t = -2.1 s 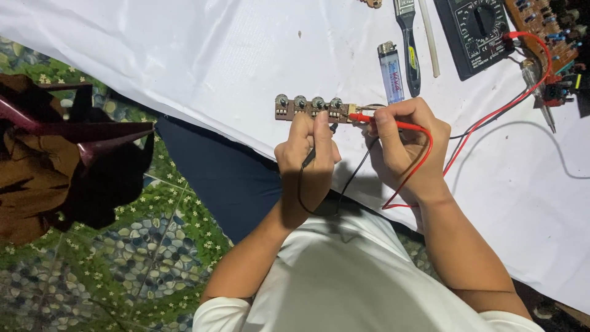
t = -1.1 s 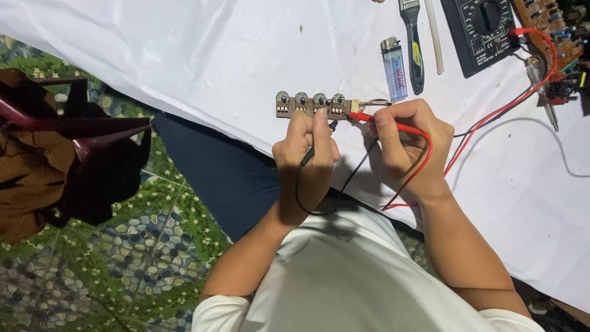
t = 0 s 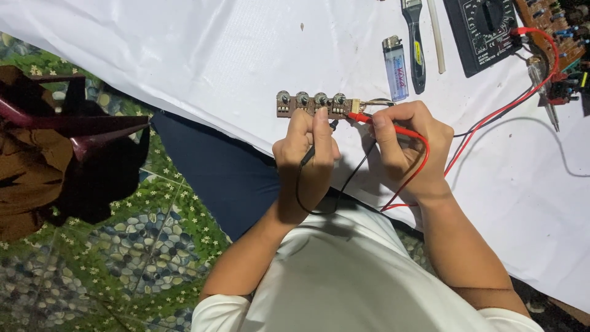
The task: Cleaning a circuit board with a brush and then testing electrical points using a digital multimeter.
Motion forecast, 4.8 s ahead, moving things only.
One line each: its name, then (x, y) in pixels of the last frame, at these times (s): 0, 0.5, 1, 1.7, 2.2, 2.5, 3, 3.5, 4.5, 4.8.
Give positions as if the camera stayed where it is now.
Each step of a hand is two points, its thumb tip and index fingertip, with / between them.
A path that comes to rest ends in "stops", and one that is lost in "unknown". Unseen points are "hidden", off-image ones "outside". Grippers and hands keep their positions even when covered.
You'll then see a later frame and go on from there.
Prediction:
red multimeter probe: (376, 123) (376, 123) (376, 124) (378, 124) (378, 116) (352, 115) (355, 117) (375, 114) stops
black multimeter probe: (317, 144) (318, 144) (319, 144) (285, 142) (286, 141) (281, 139) (278, 143) (282, 134) (303, 132) (305, 129)
left hand: (318, 110)/(328, 139) (321, 111)/(329, 140) (321, 112)/(331, 137) (276, 116)/(295, 136) (283, 111)/(300, 132) (281, 106)/(297, 131) (275, 111)/(293, 135) (284, 104)/(290, 126) (308, 102)/(310, 123) (312, 98)/(314, 119)
right hand: (377, 112)/(375, 118) (375, 114)/(376, 120) (376, 114)/(378, 121) (377, 115)/(378, 122) (385, 108)/(382, 114) (353, 104)/(356, 111) (359, 108)/(359, 114) (380, 107)/(383, 111) stops

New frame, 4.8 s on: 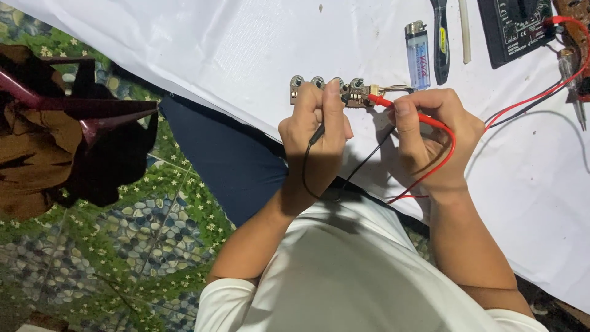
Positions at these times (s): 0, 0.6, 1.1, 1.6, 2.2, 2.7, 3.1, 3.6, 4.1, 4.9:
narrow circuit board with four knobs: (329, 92) (329, 92) (329, 92) (336, 81) (350, 68) (353, 70) (350, 70) (325, 80) (325, 74) (320, 73)
red multimeter probe: (398, 107) (430, 92) (401, 79) (403, 82) (417, 78) (418, 77) (423, 77) (374, 98) (375, 103) (358, 101)
black multimeter probe: (326, 122) (320, 129) (304, 149) (303, 149) (301, 149) (303, 149) (305, 150) (310, 139) (341, 136) (342, 125)
left hand: (336, 89)/(337, 112) (323, 101)/(327, 124) (300, 123)/(307, 144) (299, 122)/(306, 143) (295, 123)/(305, 143) (297, 122)/(307, 144) (302, 124)/(309, 146) (317, 117)/(321, 119) (348, 89)/(332, 55) (339, 91)/(322, 56)
right hand: (404, 102)/(405, 104) (446, 90)/(441, 80) (373, 119)/(380, 93) (377, 116)/(384, 102) (394, 105)/(402, 94) (388, 114)/(404, 99) (387, 110)/(412, 104) (362, 131)/(368, 128) (357, 136)/(366, 131) (347, 140)/(355, 128)

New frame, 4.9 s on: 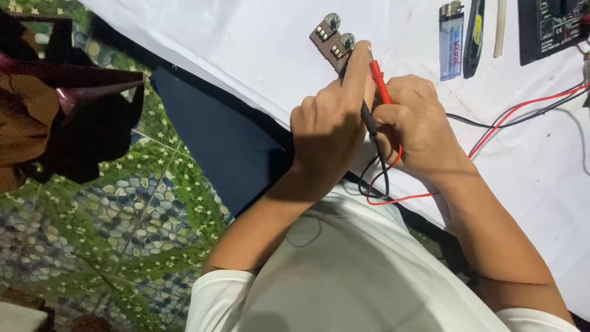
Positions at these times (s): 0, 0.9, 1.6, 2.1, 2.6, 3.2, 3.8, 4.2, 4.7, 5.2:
narrow circuit board with four knobs: (343, 55) (353, 55) (359, 57) (361, 57) (358, 61) (378, 47) (396, 36) (376, 43) (364, 42) (356, 55)
red multimeter probe: (383, 88) (428, 71) (423, 64) (421, 63) (429, 71) (446, 68) (473, 58) (402, 92) (388, 92) (413, 10)
black multimeter probe: (364, 111) (365, 102) (367, 106) (369, 105) (340, 89) (333, 125) (309, 153) (295, 152) (297, 154) (297, 161)
left hand: (364, 75)/(353, 35) (373, 72)/(368, 43) (375, 78)/(372, 42) (378, 79)/(377, 42) (370, 61)/(377, 41) (357, 81)/(375, 61) (316, 132)/(320, 151) (295, 114)/(312, 155) (297, 120)/(312, 158) (302, 124)/(313, 164)
right hand: (366, 128)/(377, 116) (374, 113)/(417, 100) (379, 112)/(416, 96) (378, 114)/(415, 98) (381, 117)/(422, 102) (411, 101)/(440, 97) (431, 77)/(457, 82) (375, 128)/(397, 117) (355, 137)/(370, 117) (357, 68)/(390, 43)

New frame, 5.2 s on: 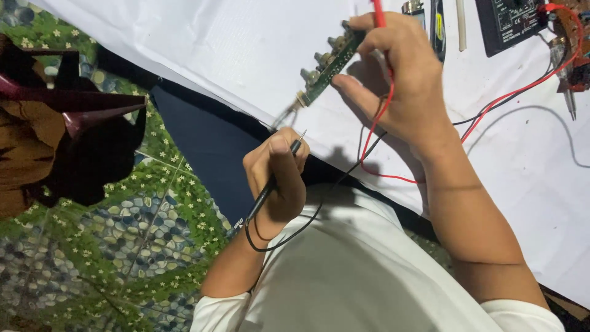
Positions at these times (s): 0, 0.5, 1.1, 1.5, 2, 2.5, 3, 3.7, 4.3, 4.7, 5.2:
narrow circuit board with four knobs: (332, 66) (320, 88) stops
red multimeter probe: (380, 20) (407, 64) (333, 122) (348, 126) (361, 129) (395, 115) (397, 114) (395, 112) (393, 113) stops
black multimeter probe: (277, 172) (280, 165) (301, 163) (313, 164) (311, 165) (329, 144) (336, 136) (337, 130) (335, 130) (336, 128) (332, 133)
left hand: (277, 138)/(296, 174) (287, 130)/(297, 158) (298, 129)/(315, 173) (309, 135)/(320, 186) (297, 140)/(308, 168) (344, 122)/(335, 139) (357, 106)/(340, 135) (357, 93)/(342, 127) (354, 93)/(342, 119) (354, 94)/(360, 87) (351, 95)/(337, 128)
right hand: (335, 78)/(361, 53) (403, 93)/(393, 83) (342, 151)/(344, 142) (336, 155)/(342, 149) (347, 159)/(356, 145) (411, 120)/(398, 109) (400, 128)/(400, 113) (399, 123)/(397, 110) (399, 124)/(397, 111) (403, 119)/(399, 110) (397, 123)/(393, 112)

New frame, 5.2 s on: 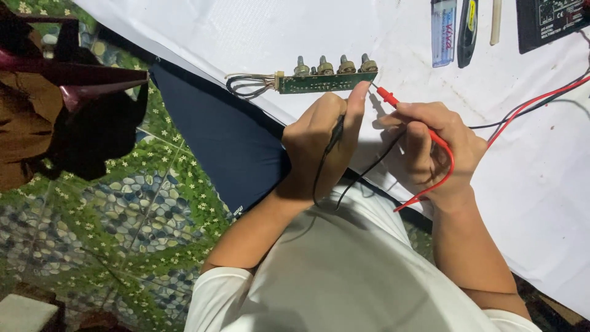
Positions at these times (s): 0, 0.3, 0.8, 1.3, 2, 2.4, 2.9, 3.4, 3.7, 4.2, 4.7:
red multimeter probe: (402, 108) (400, 108) (401, 107) (400, 108) (396, 106) (398, 106) (389, 108) stops
black multimeter probe: (339, 128) (338, 126) (338, 127) (329, 121) (333, 121) (331, 122) (322, 120) (326, 118) (325, 120) stops
left hand: (361, 88)/(345, 122) (360, 87)/(346, 119) (362, 90)/(349, 117) (347, 83)/(335, 119) (358, 82)/(338, 118) (353, 83)/(338, 118) (338, 82)/(327, 118) (344, 80)/(330, 119) (343, 81)/(330, 118) (342, 83)/(327, 117) (341, 83)/(324, 113)
right hand: (410, 118)/(406, 107) (405, 119)/(402, 107) (398, 129)/(404, 107) (408, 124)/(404, 108) (405, 120)/(403, 105) (405, 120)/(404, 102) (392, 121)/(391, 107) stops

